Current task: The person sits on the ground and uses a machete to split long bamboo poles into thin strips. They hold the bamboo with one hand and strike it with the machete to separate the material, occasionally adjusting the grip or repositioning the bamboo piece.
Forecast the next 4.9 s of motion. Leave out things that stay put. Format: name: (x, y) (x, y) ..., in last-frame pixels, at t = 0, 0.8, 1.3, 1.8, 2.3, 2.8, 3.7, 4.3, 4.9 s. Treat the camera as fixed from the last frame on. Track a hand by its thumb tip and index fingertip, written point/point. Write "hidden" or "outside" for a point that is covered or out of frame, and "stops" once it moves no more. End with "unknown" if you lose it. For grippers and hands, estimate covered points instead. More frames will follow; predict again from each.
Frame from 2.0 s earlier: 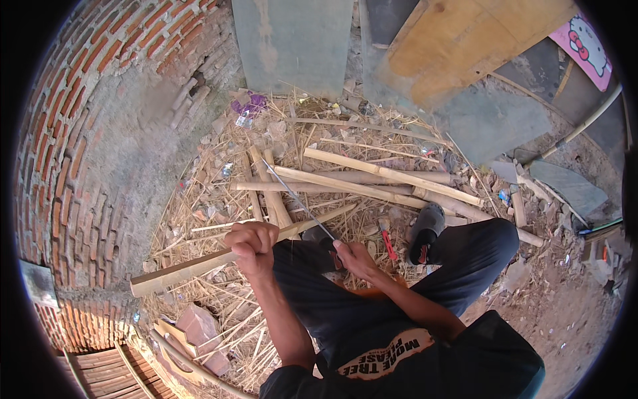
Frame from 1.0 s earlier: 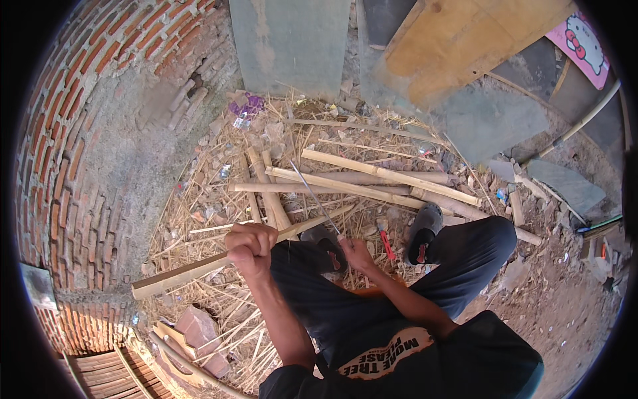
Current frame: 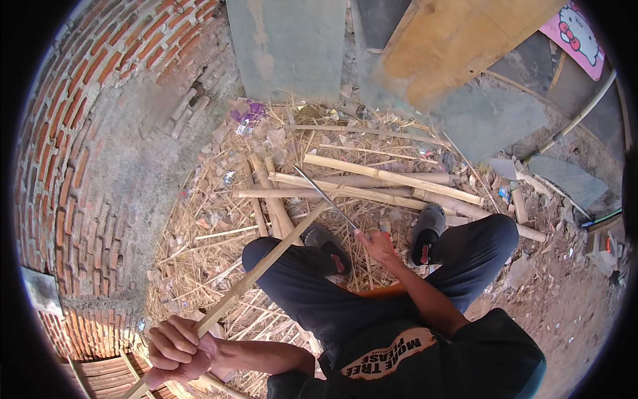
flat bamboo strip: (251, 277) (262, 276) (279, 274) (265, 263) (271, 254) (260, 285) (281, 287) stops
machete: (334, 206) (374, 192) (422, 156) (406, 181) (373, 212) (381, 195) (426, 153) (416, 142) (409, 139)
left hand: (143, 382)/(177, 363) (132, 394)/(160, 386) (140, 371)/(166, 369) (138, 346)/(168, 339) (163, 308)/(197, 299) outside/(157, 381) (164, 394)/(176, 381) (164, 398)/(176, 384) outside/(176, 386)
right hand: (355, 233)/(366, 244) (379, 213)/(378, 232) (410, 172)/(394, 178) (401, 202)/(398, 216) (379, 230)/(381, 244) (389, 215)/(389, 226) (402, 171)/(408, 183) (392, 168)/(398, 176) (387, 166)/(393, 172)

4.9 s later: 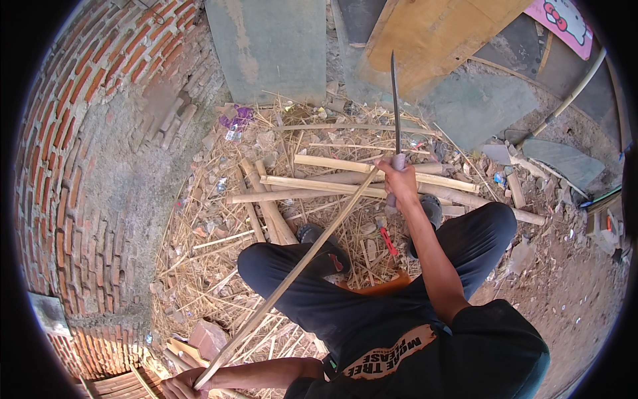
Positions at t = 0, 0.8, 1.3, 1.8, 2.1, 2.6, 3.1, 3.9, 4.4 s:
flat bamboo strip: (277, 293) (274, 298) (280, 301) (263, 296) (258, 292) (251, 284) (235, 295) (287, 262) (319, 199)
machete: (398, 132) (403, 140) (411, 146) (440, 136) (403, 154) (325, 202) (346, 184) (412, 131) (485, 121)
left hand: outside/(183, 396) outside/(181, 398) outside/(179, 396) outside/(181, 398) outside/(179, 395) (165, 398)/(178, 379) outside (155, 389)/(176, 376) (141, 286)/(149, 242)
right hand: (377, 161)/(384, 167) (388, 167)/(396, 176) (396, 170)/(402, 178) (424, 155)/(422, 159) (411, 175)/(404, 198) (357, 228)/(366, 239) (365, 207)/(378, 222) (409, 147)/(379, 153) (478, 115)/(469, 108)

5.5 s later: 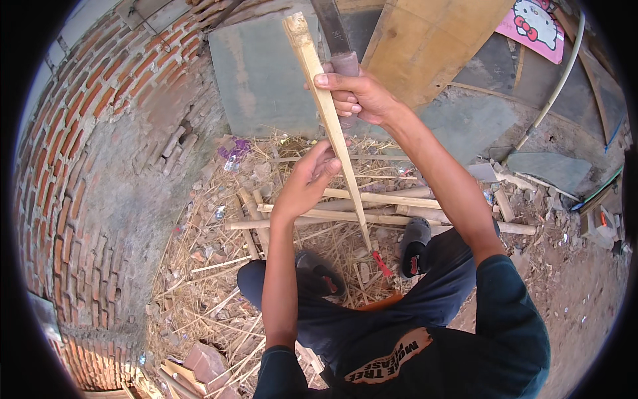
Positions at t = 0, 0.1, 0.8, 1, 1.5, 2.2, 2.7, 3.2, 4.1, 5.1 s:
flat bamboo strip: (337, 140) (327, 142) (268, 193) (268, 199) (265, 199) (287, 149) (310, 133) (301, 150) (301, 150) (295, 182)
machete: (336, 35) (317, 37) (384, 175) (378, 214) (337, 210) (329, 157) (327, 135) (341, 190) (317, 154) (336, 219)
left hand: (342, 161)/(343, 138) (334, 158)/(337, 137) (287, 188)/(279, 185) (286, 188)/(282, 184) (220, 208)/(237, 150) (231, 112)/(222, 94) (271, 83)/(247, 61) (248, 100)/(225, 76) (253, 98)/(228, 82) (167, 122)/(209, 103)
right hand: (318, 78)/(306, 88) (301, 84)/(291, 95) (390, 200)/(381, 223) (385, 237)/(382, 256) (361, 246)/(368, 270) (361, 213)/(348, 245) (349, 195)/(338, 231) (359, 220)/(359, 247) (344, 200)/(338, 238) (354, 256)/(361, 270)

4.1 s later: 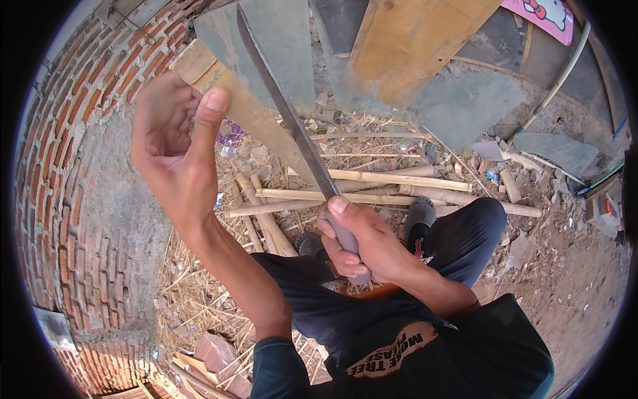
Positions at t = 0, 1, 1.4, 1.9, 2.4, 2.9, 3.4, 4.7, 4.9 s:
flat bamboo strip: (281, 145) (277, 183) (265, 195) (263, 202) (252, 205) (253, 213) (253, 219) (252, 231) (251, 227)
machete: (304, 145) (334, 206) (336, 217) (335, 219) (345, 217) (344, 218) (354, 224) (367, 232) (365, 232)
left hand: (219, 91)/(189, 77) (125, 136)/(169, 105) (117, 158)/(155, 141) (114, 176)/(150, 161) (112, 190)/(146, 176) (108, 200)/(138, 186) (109, 218)/(140, 208) (109, 260)/(128, 211) (122, 276)/(116, 230)
right hand: (336, 196)/(332, 237) (355, 245)/(362, 259) (348, 247)/(355, 260) (347, 248)/(353, 258) (358, 245)/(364, 258) (358, 246)/(363, 259) (362, 249)/(366, 259) (369, 251)/(373, 261) (369, 251)/(374, 262)

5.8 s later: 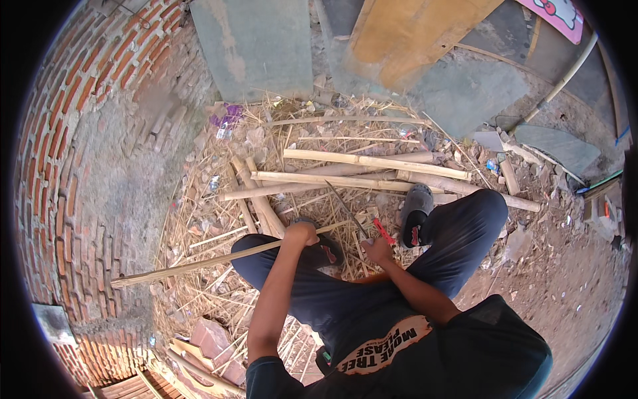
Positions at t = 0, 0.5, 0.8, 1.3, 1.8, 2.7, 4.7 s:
flat bamboo strip: (254, 250) (301, 230) (319, 229) (321, 243) (327, 236) (328, 244) (309, 255)
machete: (353, 217) (333, 166) (322, 179) (334, 159) (320, 177) (338, 129) (408, 73)
left hand: (319, 242)/(309, 236) (303, 240)/(288, 243) (319, 244)/(308, 250) (324, 257)/(312, 261) (326, 246)/(335, 254) (328, 261)/(335, 276) (312, 281)/(308, 281)
right hand: (363, 244)/(372, 245) (375, 197)/(380, 185) (379, 190)/(376, 174) (388, 175)/(390, 166) (383, 188)/(380, 174) (390, 158)/(389, 145) (410, 114)/(412, 120)

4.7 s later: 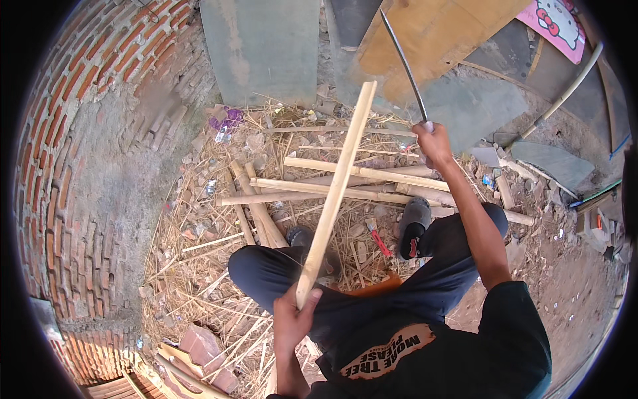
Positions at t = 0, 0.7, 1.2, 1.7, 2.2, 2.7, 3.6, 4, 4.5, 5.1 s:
flat bamboo strip: (313, 264) (140, 162) (315, 137) (333, 133) (327, 129) (310, 132) (308, 154) (306, 163) (294, 167) (314, 144)
machete: (414, 88) (410, 106) (393, 77) (369, 80) (353, 90) (390, 112) (330, 178) (334, 192) (358, 224) (377, 172)
left hand: (316, 291)/(311, 291) (160, 148)/(175, 148) (342, 154)/(335, 151) (353, 181)/(334, 154) outside outside outside/(179, 8) outside/(150, 31) (128, 18)/(134, 50) outside
right hand: (414, 128)/(416, 134) (391, 156)/(380, 154) (351, 146)/(347, 130) (340, 142)/(342, 138) (340, 149)/(338, 140) (403, 141)/(377, 165) (356, 211)/(352, 240) (355, 223)/(353, 249) (368, 238)/(369, 255) (389, 205)/(375, 230)

